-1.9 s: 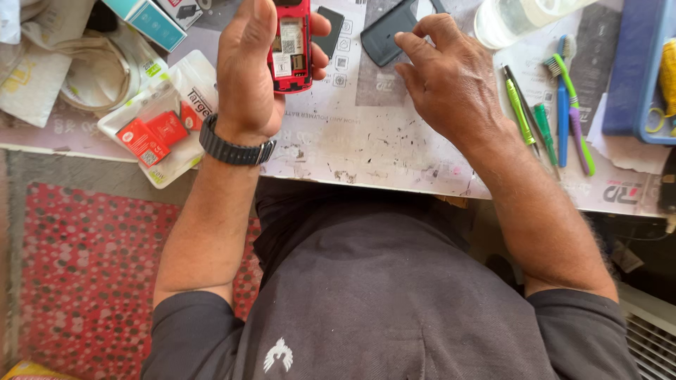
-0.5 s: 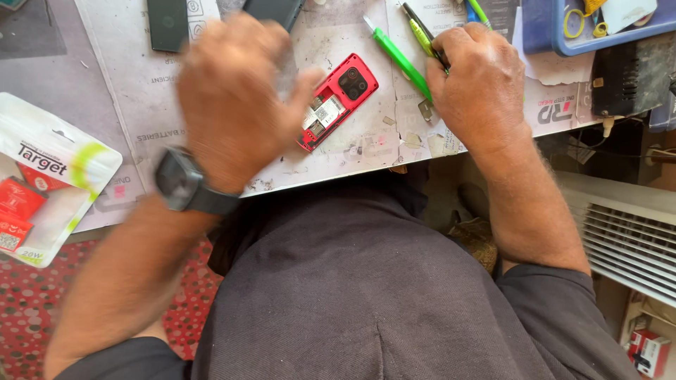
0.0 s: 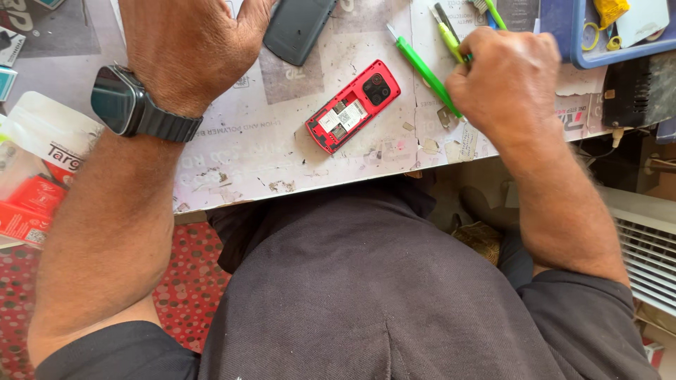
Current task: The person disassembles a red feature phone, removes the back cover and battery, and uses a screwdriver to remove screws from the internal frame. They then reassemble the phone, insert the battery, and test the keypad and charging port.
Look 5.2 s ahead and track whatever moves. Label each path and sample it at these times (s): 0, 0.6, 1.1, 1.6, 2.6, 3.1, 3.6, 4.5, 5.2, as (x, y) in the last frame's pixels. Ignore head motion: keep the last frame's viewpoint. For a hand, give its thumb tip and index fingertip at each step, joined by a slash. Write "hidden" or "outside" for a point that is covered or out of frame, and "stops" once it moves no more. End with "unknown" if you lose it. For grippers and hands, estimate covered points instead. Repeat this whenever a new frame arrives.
yellow-green precision screwdriver: (451, 42) (345, 13) outside outside outside (382, 14) (399, 11) (377, 19) (374, 21)
right hand: (470, 69)/(474, 59) (358, 41)/(367, 20) outside outside (372, 11)/outside (387, 41)/outside (405, 35)/outside (381, 40)/outside (374, 43)/outside

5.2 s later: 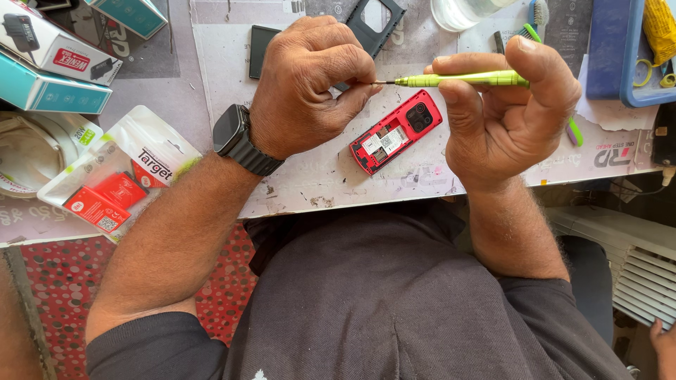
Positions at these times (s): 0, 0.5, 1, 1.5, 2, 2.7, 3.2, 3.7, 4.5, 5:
red feature phone: (396, 131) (396, 131) (396, 131) (375, 126) (373, 131) (375, 129) (361, 127) (354, 127) stops
yellow-green precision screwdriver: (456, 79) (475, 108) (425, 166) (428, 166) (424, 153) (440, 143) (373, 139) (364, 139) (341, 136) (334, 137)
left hand: (381, 86)/(366, 86) (364, 107)/(359, 76) (359, 180)/(348, 125) (354, 172)/(338, 122) (349, 172)/(332, 125) (352, 173)/(334, 128) (350, 171)/(321, 115) (348, 173)/(320, 115) (354, 173)/(313, 111) (354, 172)/(310, 108)
right hand: (447, 93)/(520, 50) (467, 124)/(534, 86) (424, 177)/(465, 150) (425, 175)/(467, 147) (422, 162)/(468, 136) (435, 152)/(482, 123) (377, 152)/(399, 116) (365, 149)/(380, 116) (340, 143)/(345, 114) (335, 149)/(340, 117)

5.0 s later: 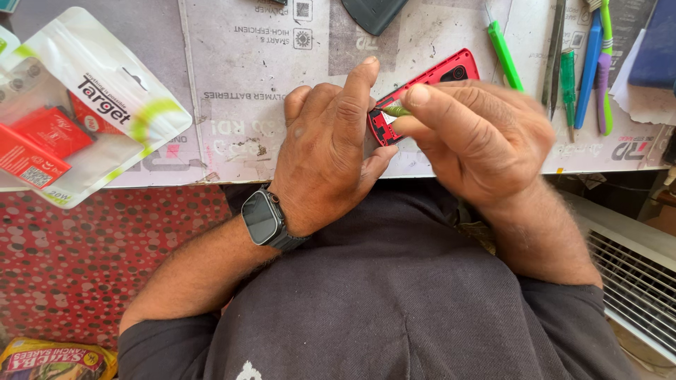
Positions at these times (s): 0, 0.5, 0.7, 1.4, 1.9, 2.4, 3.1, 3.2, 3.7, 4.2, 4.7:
red feature phone: (420, 93) (422, 95) (423, 98) (419, 96) (423, 92) (424, 103) (433, 98) (431, 99) (436, 99) (438, 109) (477, 159)
yellow-green precision screwdriver: (396, 109) (397, 110) (397, 110) (393, 112) (390, 113) (480, 114) (450, 127) (443, 127) (406, 120) (449, 116) (609, 127)
left hand: (395, 149)/(366, 62) (394, 148)/(365, 62) (393, 151)/(363, 66) (393, 151)/(360, 60) (394, 150)/(358, 63) (393, 152)/(364, 66) (395, 151)/(365, 74) (394, 153)/(365, 72) (396, 155)/(363, 62) (394, 156)/(361, 62) (423, 190)/(427, 107)
right hand: (390, 125)/(415, 83) (391, 116)/(400, 76) (390, 114)/(410, 66) (393, 115)/(408, 69) (388, 122)/(410, 90) (481, 120)/(541, 65) (445, 134)/(490, 88) (442, 136)/(487, 91) (400, 131)/(423, 107) (410, 115)/(411, 104) (608, 142)/(626, 153)

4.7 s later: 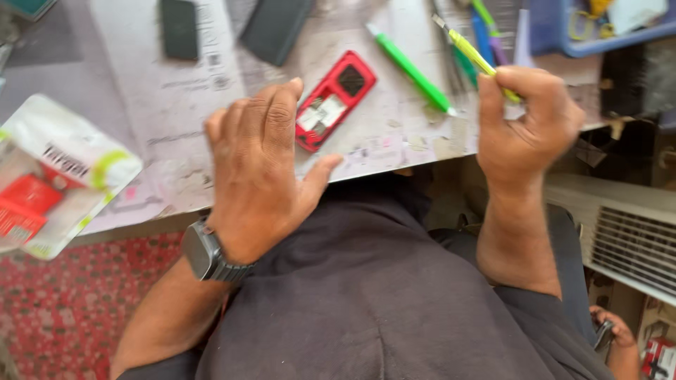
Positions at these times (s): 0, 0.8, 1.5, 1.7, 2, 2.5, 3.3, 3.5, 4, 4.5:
red feature phone: (334, 101) (276, 102) (206, 70) (282, 101) (339, 108) (351, 118) stops
yellow-green precision screwdriver: (477, 58) (452, 35) (427, 13) (427, 13) (434, 38) (514, 67) outside outside (492, 33) (460, 64)
left hand: (340, 156)/(294, 77) (282, 100)/(276, 83) (178, 54)/(223, 50) (273, 86)/(296, 90) (342, 113)/(318, 113) (324, 55)/(321, 40) (308, 18)/(308, 20) (317, 20)/(319, 23) (364, 65)/(356, 47) (378, 78)/(372, 65)
right hand: (478, 70)/(495, 74) (358, 72)/(356, 54) (385, 49)/(381, 38) outside (436, 45)/(449, 44) (505, 35)/(501, 30) outside outside (462, 34)/outside (427, 74)/(512, 20)

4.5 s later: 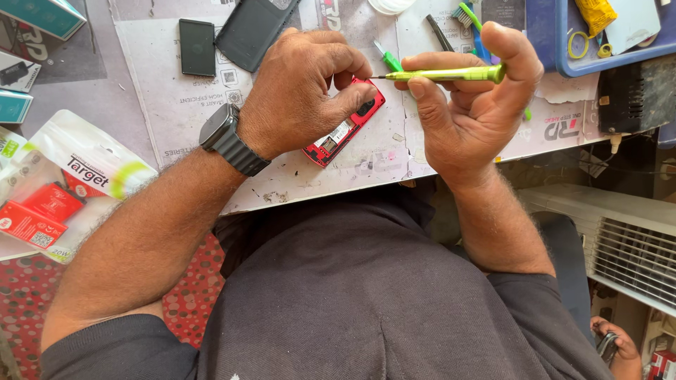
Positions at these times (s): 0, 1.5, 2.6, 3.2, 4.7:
red feature phone: (344, 122) (346, 118) (353, 112) stops
yellow-green precision screwdriver: (444, 75) (434, 133) (406, 131) (404, 130) (427, 108)
left hand: (372, 91)/(366, 80) (334, 118)/(337, 91) (327, 122)/(326, 92) (327, 121)/(331, 95) (357, 137)/(351, 123)
right hand: (417, 86)/(490, 34) (420, 144)/(490, 112) (396, 149)/(448, 115) (394, 145)/(444, 115) (432, 125)/(491, 81)

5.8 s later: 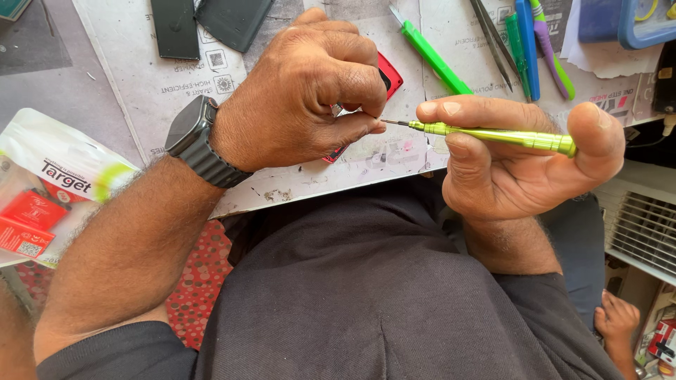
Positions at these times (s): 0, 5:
red feature phone: (370, 97) (358, 104)
left hand: (383, 134)/(355, 121) (353, 97)/(340, 62)
right hand: (456, 141)/(583, 112) (375, 153)/(384, 128)

